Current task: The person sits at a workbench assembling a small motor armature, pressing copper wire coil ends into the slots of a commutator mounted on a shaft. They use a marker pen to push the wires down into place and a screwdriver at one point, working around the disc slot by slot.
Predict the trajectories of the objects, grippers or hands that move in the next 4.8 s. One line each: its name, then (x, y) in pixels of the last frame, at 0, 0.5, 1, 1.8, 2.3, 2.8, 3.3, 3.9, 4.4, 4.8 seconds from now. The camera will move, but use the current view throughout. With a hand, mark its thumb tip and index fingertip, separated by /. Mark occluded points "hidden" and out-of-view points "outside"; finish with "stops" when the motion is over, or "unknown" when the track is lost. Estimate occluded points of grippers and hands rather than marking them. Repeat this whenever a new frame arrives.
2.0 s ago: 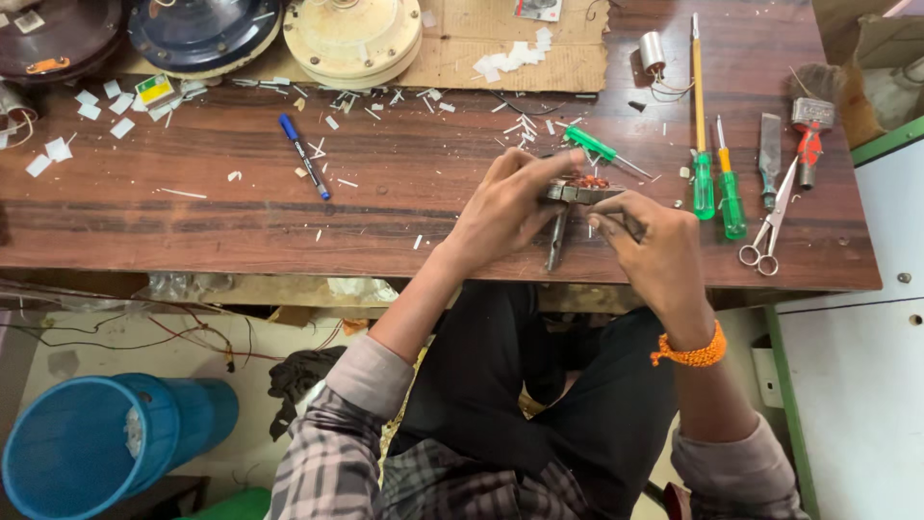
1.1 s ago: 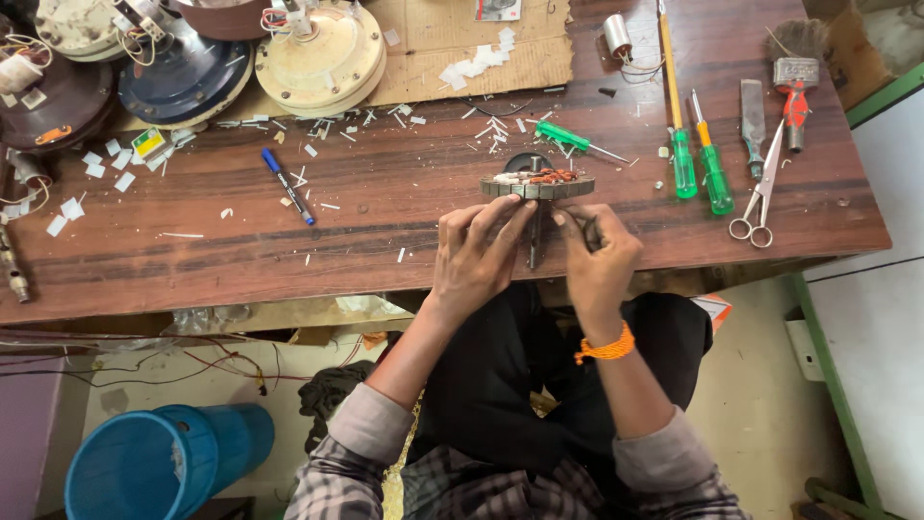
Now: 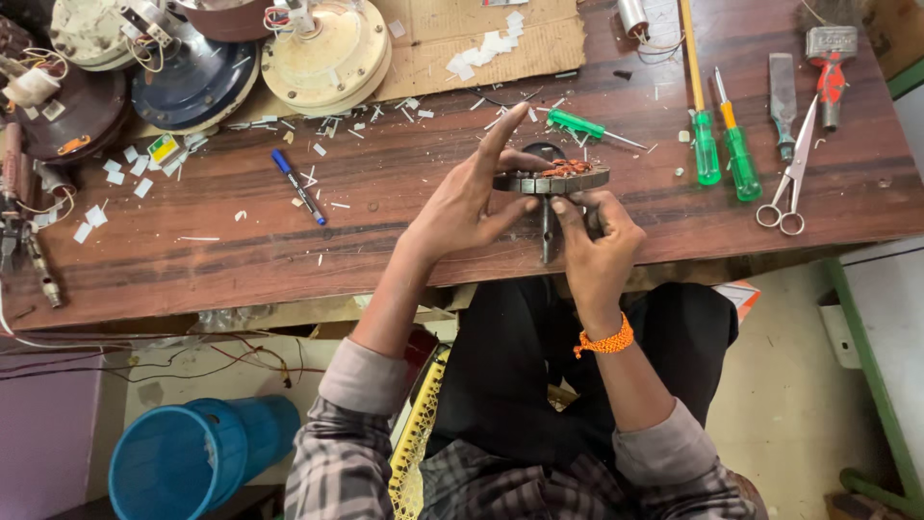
left hand: (538, 206)/(517, 100) (515, 221)/(533, 180) (510, 207)/(539, 126) (499, 230)/(542, 137) (501, 222)/(549, 161) (502, 222)/(549, 162) (551, 204)/(550, 158) (543, 194)/(555, 152) (532, 202)/(551, 158) (539, 196)/(549, 151)
right hand: (561, 200)/(569, 204) (573, 205)/(571, 208) (563, 194)/(569, 199) (562, 197)/(559, 198) (569, 202)/(569, 198) (551, 194)/(559, 190) (561, 193)/(557, 192) (572, 211)/(569, 200) (560, 226)/(552, 205) (562, 230)/(555, 207)

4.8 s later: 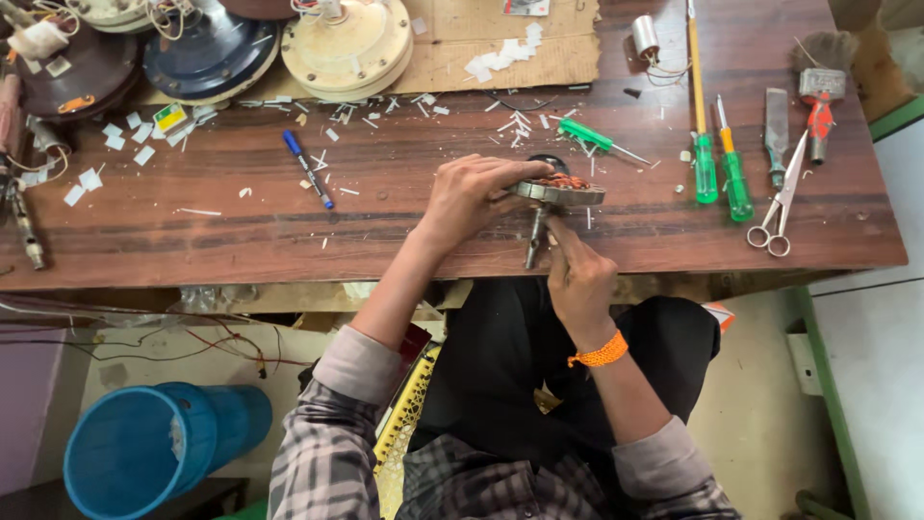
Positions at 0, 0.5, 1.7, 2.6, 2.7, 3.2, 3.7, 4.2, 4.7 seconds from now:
left hand: (539, 203)/(553, 161) (537, 237)/(559, 221) (554, 220)/(552, 202) (541, 209)/(574, 170) (529, 224)/(573, 203) (543, 234)/(554, 216) (555, 217)/(551, 223) (547, 208)/(538, 212) (548, 211)/(551, 133)
right hand: (557, 239)/(552, 216) (577, 263)/(574, 244) (620, 160)/(617, 157) (569, 231)/(565, 226) (572, 235)/(569, 227) (597, 260)/(597, 252) (569, 167)/(571, 163) (605, 163)/(604, 163) (604, 185)/(602, 179)

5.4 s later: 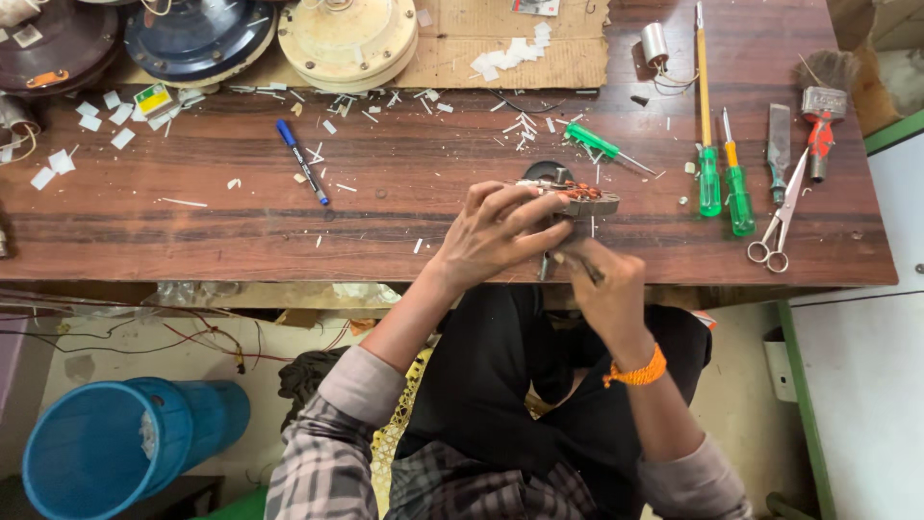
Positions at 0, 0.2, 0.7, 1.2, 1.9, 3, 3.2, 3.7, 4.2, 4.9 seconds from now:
left hand: (538, 237)/(566, 224) (540, 236)/(564, 222) (555, 219)/(543, 222) (558, 211)/(551, 219) (558, 221)/(568, 134) (532, 235)/(560, 219) (543, 239)/(557, 223) (557, 216)/(548, 213) (562, 216)/(555, 204) (559, 215)/(567, 177)
right hand: (566, 255)/(564, 246) (570, 271)/(571, 261) (566, 188)/(576, 178) (592, 162)/(600, 158) (599, 202)/(601, 195) (558, 272)/(561, 264) (596, 272)/(591, 261) (572, 161)/(575, 157) (601, 162)/(607, 161) (592, 223)/(597, 212)

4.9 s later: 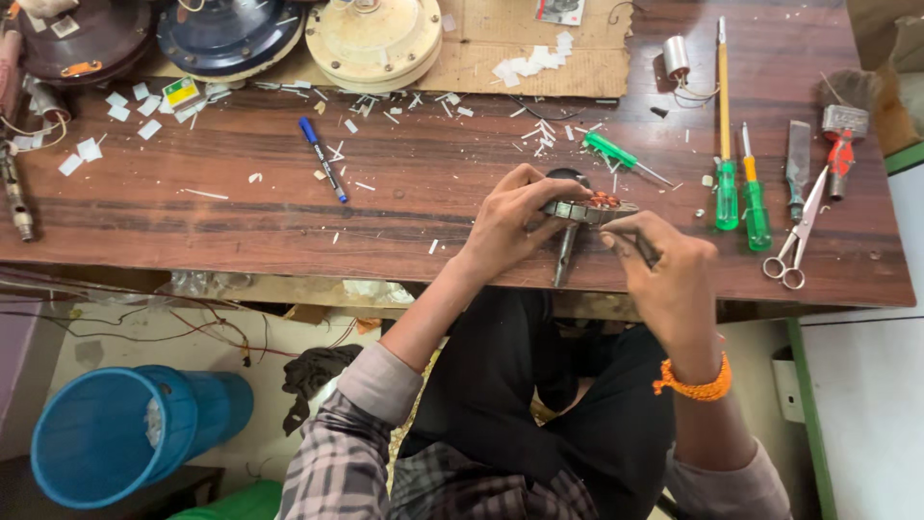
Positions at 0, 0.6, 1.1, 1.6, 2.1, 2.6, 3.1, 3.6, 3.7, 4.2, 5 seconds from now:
left hand: (572, 222)/(583, 185) (571, 225)/(585, 177) (561, 251)/(580, 233) (574, 229)/(570, 230) (578, 227)/(578, 231) (568, 232)/(562, 221) (571, 222)/(576, 155) (573, 227)/(581, 177) (570, 231)/(584, 190) (557, 251)/(570, 234) (581, 218)/(578, 220)
right hand: (606, 231)/(611, 221) (575, 253)/(572, 243) (607, 284)/(609, 272) (586, 187)/(590, 180) (597, 180)/(599, 177) (619, 170)/(623, 168) (612, 216)/(611, 205) (578, 259)/(576, 249) (578, 270)/(572, 257) (607, 295)/(605, 285) (619, 165)/(625, 160)

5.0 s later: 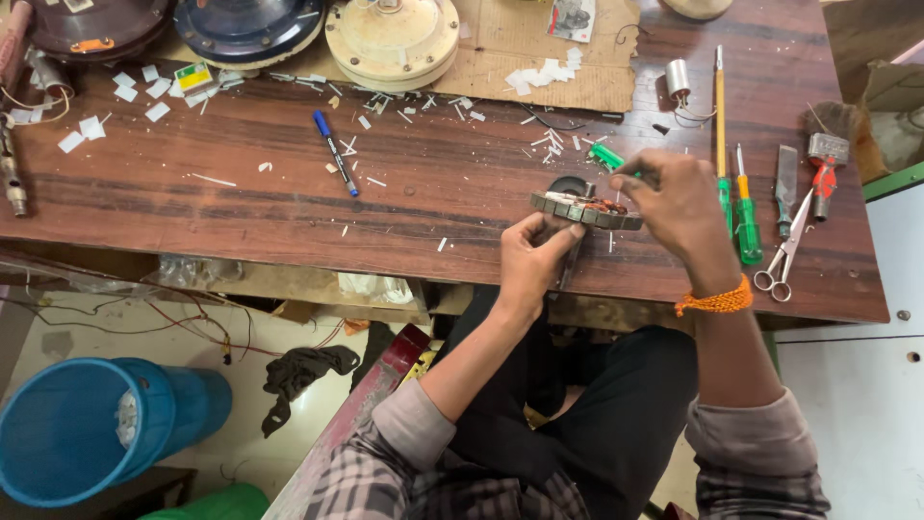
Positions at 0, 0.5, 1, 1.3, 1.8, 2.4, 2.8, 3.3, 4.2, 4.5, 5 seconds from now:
left hand: (578, 228)/(574, 229) (575, 230)/(572, 228) (567, 225)/(561, 231) (570, 228)/(566, 232) (574, 232)/(612, 191) (565, 234)/(593, 205) (557, 236)/(581, 209) (532, 254)/(571, 243) (573, 245)/(565, 243) (571, 235)/(566, 240) (575, 243)/(568, 237)
right hand: (616, 179)/(621, 175) (611, 180)/(618, 179) (613, 178)/(620, 175) (617, 178)/(624, 176) (638, 175)/(643, 175) (615, 241)/(618, 231) (580, 269)/(579, 259) (567, 292)/(568, 282) (585, 203)/(591, 196) (594, 181)/(598, 176) (627, 193)/(632, 187)

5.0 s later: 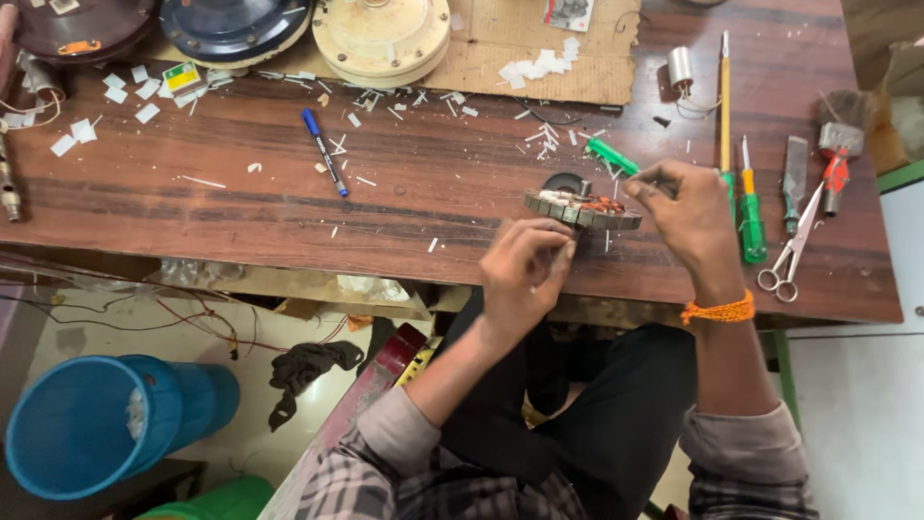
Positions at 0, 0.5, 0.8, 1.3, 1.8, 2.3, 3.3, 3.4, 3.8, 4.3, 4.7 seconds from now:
left hand: (574, 239)/(567, 233) (570, 232)/(572, 151) (574, 237)/(590, 196) (557, 245)/(593, 236) (566, 258)/(576, 247) (578, 231)/(578, 227) (572, 228)/(581, 157) (567, 226)/(578, 155) (567, 226)/(583, 187) (549, 248)/(572, 236) (568, 240)/(562, 233)
right hand: (630, 186)/(636, 179) (649, 230)/(648, 222) (599, 268)/(600, 260) (562, 288)/(562, 282) (628, 283)/(630, 271) (600, 177)/(612, 171) (617, 244)/(620, 233) (599, 252)/(600, 241) (586, 262)/(583, 253) (589, 279)/(587, 263) (596, 226)/(607, 218)

